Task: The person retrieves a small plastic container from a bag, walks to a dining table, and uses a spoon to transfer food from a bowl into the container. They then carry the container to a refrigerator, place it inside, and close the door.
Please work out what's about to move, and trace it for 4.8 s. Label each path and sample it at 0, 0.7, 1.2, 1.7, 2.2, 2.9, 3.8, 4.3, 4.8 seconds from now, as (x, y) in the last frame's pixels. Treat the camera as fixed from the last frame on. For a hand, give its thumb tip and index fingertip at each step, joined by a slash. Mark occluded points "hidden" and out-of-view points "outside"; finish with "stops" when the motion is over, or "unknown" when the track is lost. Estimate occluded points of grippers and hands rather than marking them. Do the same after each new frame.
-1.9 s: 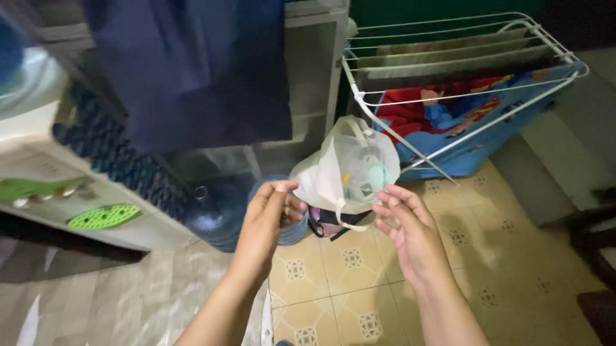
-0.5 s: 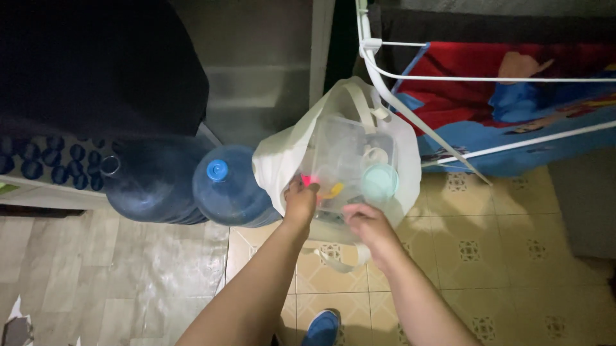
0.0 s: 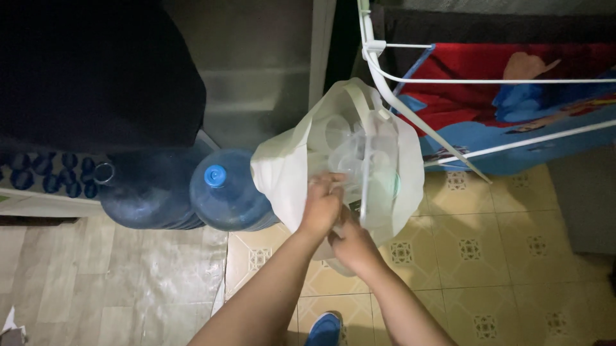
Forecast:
small clear plastic container with hinged lid: hidden hidden (299, 220) (107, 341) hidden hidden hidden hidden hidden
large clear rectangular plastic box: (375, 180) (362, 176) (362, 176) (362, 176) (362, 176) hidden hidden hidden hidden
left hand: (344, 189)/(348, 179) (331, 194)/(328, 174) (283, 245)/(288, 202) (7, 328)/(97, 243) unknown
right hand: (325, 232)/(333, 204) (324, 254)/(313, 258) (317, 234)/(319, 187) (82, 301)/(108, 310) unknown

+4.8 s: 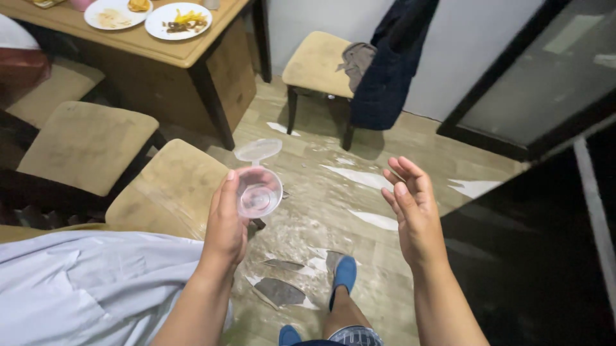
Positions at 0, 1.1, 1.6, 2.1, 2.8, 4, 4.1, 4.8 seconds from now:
small clear plastic container with hinged lid: (257, 192) (265, 27) outside outside outside outside outside outside
left hand: (228, 173)/(257, 170) (247, 12)/(263, 15) outside outside outside outside outside outside
right hand: (398, 185)/(401, 160) outside outside outside outside outside outside outside

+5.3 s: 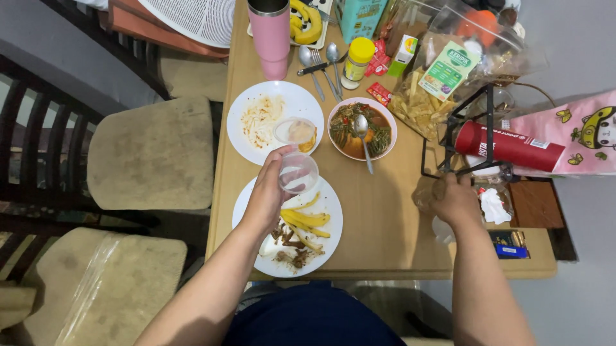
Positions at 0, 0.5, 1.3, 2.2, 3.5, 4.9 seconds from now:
small clear plastic container with hinged lid: (297, 173) (296, 161) (306, 157) (291, 161) (346, 131) (351, 128)
metal serving spoon: (364, 138) (364, 138) (392, 124) (374, 120) (397, 128) (390, 116)
clear drinking glass: (432, 195) (435, 159) stops
left hand: (275, 158)/(291, 147) (277, 147)/(289, 137) (291, 151)/(293, 135) (274, 156)/(275, 142) (337, 122)/(332, 109) (340, 122)/(334, 114)
right hand: (431, 201)/(445, 183) (377, 171)/(388, 166) (403, 148)/(407, 149) (395, 129)/(396, 131) (420, 148)/(413, 149) (419, 145)/(414, 148)

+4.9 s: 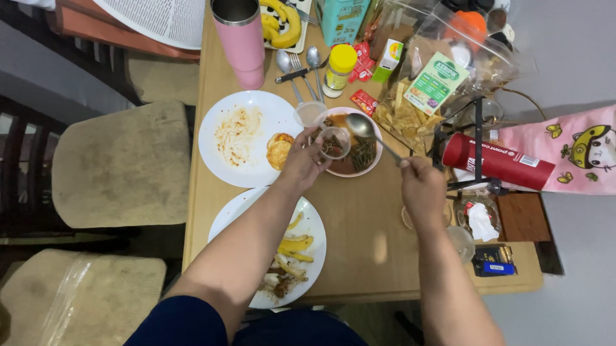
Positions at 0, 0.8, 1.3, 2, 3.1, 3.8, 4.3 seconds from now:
small clear plastic container with hinged lid: (334, 143) (290, 147) (290, 146) (309, 144) (333, 142) (338, 140) (338, 139)
metal serving spoon: (373, 136) (347, 122) (344, 145) (362, 140) (357, 139) (367, 148) (369, 145)
left hand: (322, 137)/(316, 128) (275, 143)/(270, 132) (277, 142)/(272, 130) (296, 140)/(291, 129) (320, 134)/(314, 125) (324, 133)/(317, 123) (325, 132)/(320, 122)
right hand: (405, 164)/(400, 166) (369, 127)/(366, 127) (364, 152)/(362, 154) (385, 157)/(380, 160) (386, 163)/(391, 163) (391, 169)/(392, 165) (393, 161)/(390, 155)

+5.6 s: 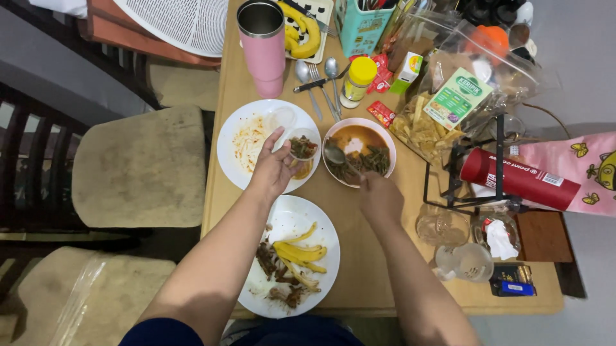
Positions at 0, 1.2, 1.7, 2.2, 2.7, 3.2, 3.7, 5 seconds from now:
small clear plastic container with hinged lid: (303, 145) (304, 151) (313, 156) (313, 158) (306, 159) (306, 157) (334, 150) (347, 152)
metal serving spoon: (346, 162) (359, 152) (388, 163) (380, 177) (359, 165) (355, 168) (386, 154) (375, 165)
left hand: (289, 141)/(281, 130) (290, 147)/(284, 135) (299, 151)/(293, 138) (298, 153)/(293, 141) (291, 155)/(286, 143) (292, 153)/(287, 141) (321, 145)/(314, 134) (335, 145)/(328, 135)
right hand: (366, 176)/(364, 181) (375, 170)/(375, 173) (401, 189)/(404, 191) (394, 197)/(393, 200) (371, 172)/(369, 173) (371, 174)/(363, 180) (407, 171)/(404, 172) (398, 183)/(392, 188)

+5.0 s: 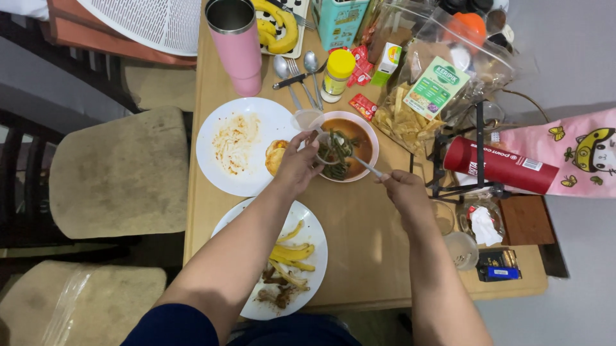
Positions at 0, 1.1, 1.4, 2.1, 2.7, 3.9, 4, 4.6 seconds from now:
small clear plastic container with hinged lid: (330, 148) (334, 147) (333, 142) (330, 142) (332, 141) (285, 152) (285, 153) (326, 146)
metal serving spoon: (358, 160) (359, 151) (368, 159) (360, 151) (359, 159) (337, 157) (338, 157) (367, 153)
left hand: (317, 141)/(310, 132) (322, 139)/(317, 130) (320, 136)/(314, 126) (317, 138)/(308, 129) (319, 136)/(311, 128) (270, 149)/(263, 139) (271, 149)/(264, 139) (315, 140)/(307, 130)
right hand: (382, 177)/(377, 182) (392, 178)/(391, 174) (393, 189)/(386, 192) (376, 186)/(371, 185) (375, 188)/(374, 179) (353, 169)/(348, 172) (358, 171)/(352, 175) (394, 174)/(389, 177)

